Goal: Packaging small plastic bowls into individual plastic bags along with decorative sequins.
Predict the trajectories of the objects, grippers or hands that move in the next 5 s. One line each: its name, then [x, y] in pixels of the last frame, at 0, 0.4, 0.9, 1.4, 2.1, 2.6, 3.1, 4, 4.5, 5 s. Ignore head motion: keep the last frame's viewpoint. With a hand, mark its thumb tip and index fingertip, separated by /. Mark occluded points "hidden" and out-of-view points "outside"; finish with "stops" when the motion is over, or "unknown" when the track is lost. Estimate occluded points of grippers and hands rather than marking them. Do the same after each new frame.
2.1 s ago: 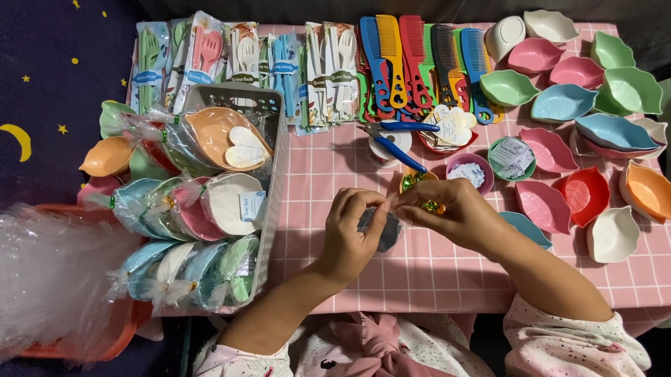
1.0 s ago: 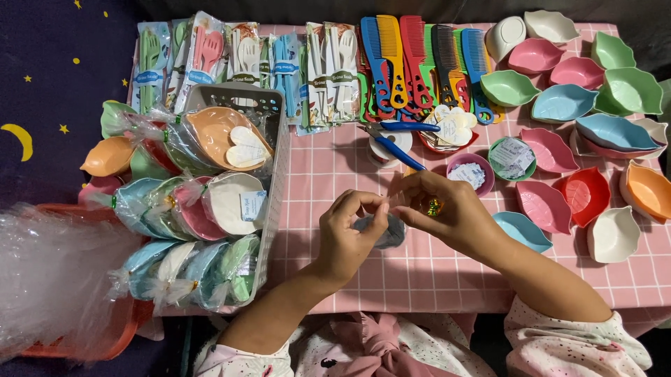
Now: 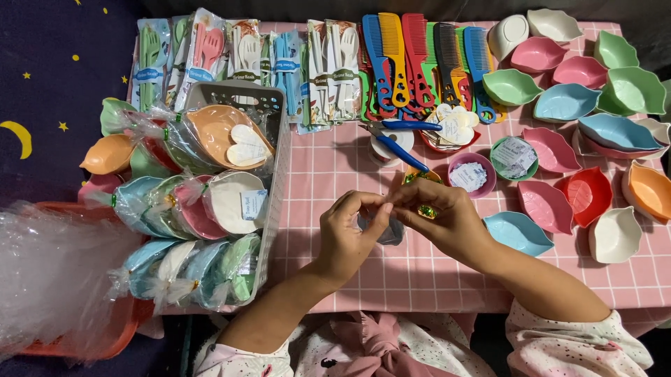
blue leaf-shaped bowl in clear plastic bag: [385, 226] [382, 226] [388, 228] [392, 227] [384, 224] [384, 252] [387, 255] [370, 217] [372, 214] [378, 209]
left hand: [389, 205]/[385, 206] [384, 203]/[382, 208] [384, 200]/[386, 207] [385, 200]/[386, 204] [408, 225]/[395, 203] [397, 215]/[411, 210] [398, 212]/[401, 222] [341, 176]/[355, 175] [343, 175]/[356, 186] [372, 196]/[380, 210]
right hand: [389, 214]/[387, 201] [391, 210]/[393, 201] [389, 206]/[389, 209] [394, 205]/[393, 203] [398, 207]/[397, 204] [408, 206]/[404, 210] [410, 202]/[403, 200] [386, 214]/[374, 173] [389, 209]/[385, 196] [433, 189]/[432, 190]

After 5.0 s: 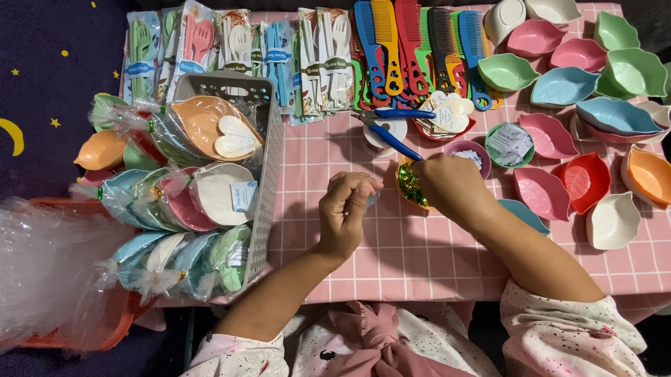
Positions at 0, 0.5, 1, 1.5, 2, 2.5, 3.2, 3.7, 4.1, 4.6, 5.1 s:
blue leaf-shaped bowl in clear plastic bag: [370, 198] [368, 198] [369, 198] [373, 198] [375, 199] [373, 200] [372, 202] [373, 201] [383, 209] [371, 200] [368, 198]
left hand: [364, 185]/[373, 199] [359, 184]/[368, 198] [360, 184]/[369, 198] [364, 185]/[373, 199] [366, 187]/[374, 201] [366, 186]/[375, 200] [366, 188]/[375, 203] [367, 188]/[376, 203] [390, 197]/[397, 209] [375, 178]/[382, 188] [366, 172]/[374, 182]
right hand: [430, 178]/[429, 179] [432, 172]/[433, 177] [430, 176]/[429, 179] [427, 173]/[437, 177] [440, 178]/[438, 176] [458, 192]/[455, 193] [460, 199]/[455, 193] [467, 205]/[464, 199] [434, 185]/[435, 184] [385, 183]/[388, 179] [388, 183]/[377, 181]

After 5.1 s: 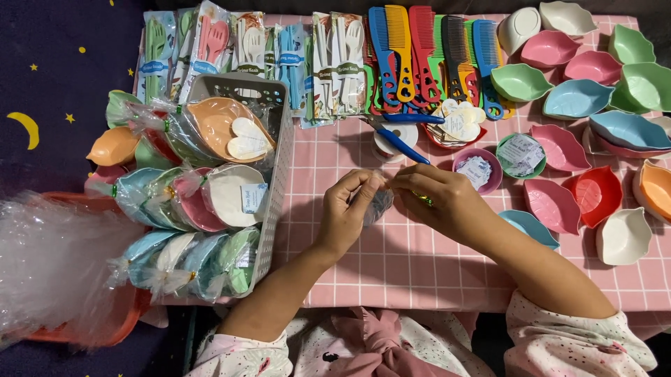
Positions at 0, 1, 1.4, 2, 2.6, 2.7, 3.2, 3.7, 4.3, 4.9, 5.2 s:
blue leaf-shaped bowl in clear plastic bag: [377, 204] [380, 200] [377, 203] [376, 199] [375, 198] [375, 198] [370, 202] [387, 219] [401, 223] [391, 213] [388, 208]
left hand: [376, 178]/[384, 188] [379, 186]/[388, 191] [386, 192]/[393, 190] [376, 180]/[386, 186] [372, 179]/[382, 187] [372, 179]/[384, 187] [371, 173]/[382, 178] [386, 180]/[391, 194] [389, 189]/[394, 186] [379, 185]/[382, 183] [377, 188]/[381, 185]
right hand: [398, 189]/[387, 188] [391, 193]/[389, 190] [400, 189]/[399, 175] [396, 187]/[394, 170] [392, 183]/[388, 180] [390, 184]/[387, 183] [396, 187]/[394, 186] [385, 201]/[389, 198] [398, 192]/[394, 188] [391, 190]/[387, 184] [387, 187]/[385, 183]

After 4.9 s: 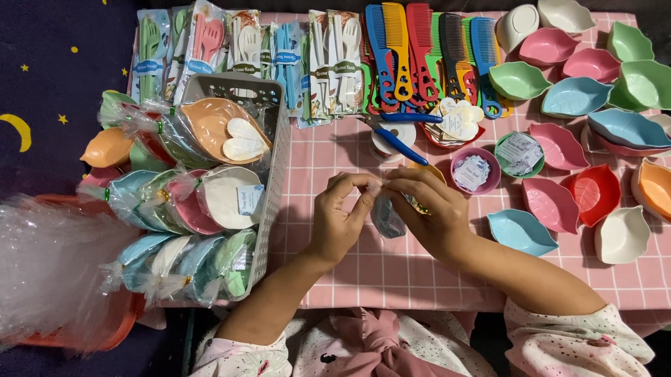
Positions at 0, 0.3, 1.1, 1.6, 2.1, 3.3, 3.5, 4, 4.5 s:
blue leaf-shaped bowl in clear plastic bag: [389, 215] [386, 210] [388, 227] [388, 216] [382, 202] [389, 220] [386, 214] [375, 204] [383, 209]
left hand: [377, 186]/[380, 184] [375, 189]/[379, 187] [383, 194]/[377, 185] [379, 189]/[373, 182] [381, 194]/[375, 186] [395, 196]/[398, 191] [395, 201]/[396, 191] [384, 193]/[381, 187] [393, 195]/[391, 189]

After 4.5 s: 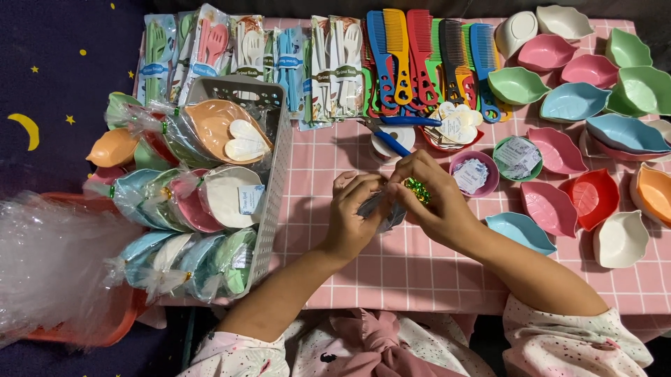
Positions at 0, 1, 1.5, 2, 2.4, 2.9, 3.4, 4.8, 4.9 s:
blue leaf-shaped bowl in clear plastic bag: [382, 209] [374, 205] [373, 205] [374, 205] [371, 199] [370, 200] [372, 204] [378, 194] [378, 194]
left hand: [391, 195]/[390, 190] [388, 197]/[386, 190] [383, 190]/[382, 184] [386, 194]/[384, 186] [365, 177]/[371, 173] [354, 173]/[365, 173] [353, 174]/[365, 176] [369, 185]/[370, 171] [368, 185]/[370, 173]
right hand: [393, 184]/[390, 186] [393, 186]/[391, 188] [406, 167]/[387, 166] [394, 183]/[392, 183] [392, 178]/[384, 162] [367, 196]/[374, 201] [373, 193]/[376, 198] [388, 187]/[380, 192] [388, 188]/[382, 193]

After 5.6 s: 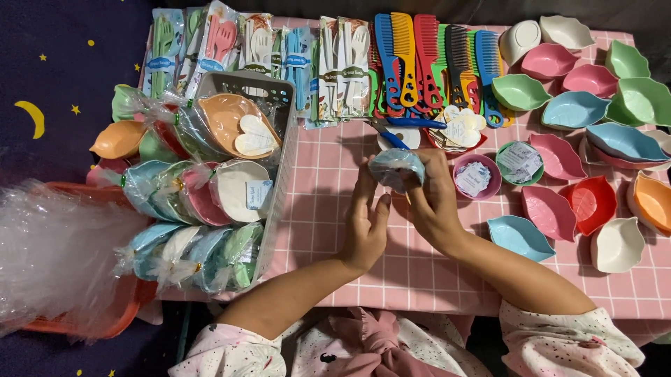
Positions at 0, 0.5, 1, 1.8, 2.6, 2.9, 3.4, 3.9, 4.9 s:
blue leaf-shaped bowl in clear plastic bag: [396, 169] [387, 167] [385, 163] [390, 161] [387, 156] [347, 24] [185, 40] [199, 68] [206, 73]
left hand: [386, 197]/[363, 160] [372, 184]/[374, 166] [375, 179]/[381, 179] [374, 183]/[379, 175] [379, 181]/[351, 146] [350, 199]/[317, 161] [330, 212]/[300, 182] [334, 206]/[313, 177] [339, 196]/[324, 166]
right hand: [408, 170]/[405, 163] [408, 171]/[427, 153] [403, 165]/[407, 155] [405, 171]/[400, 146] [398, 165]/[387, 156] [374, 39]/[355, 37] [220, 32]/[183, 11] [227, 60]/[203, 42] [236, 71]/[223, 61]

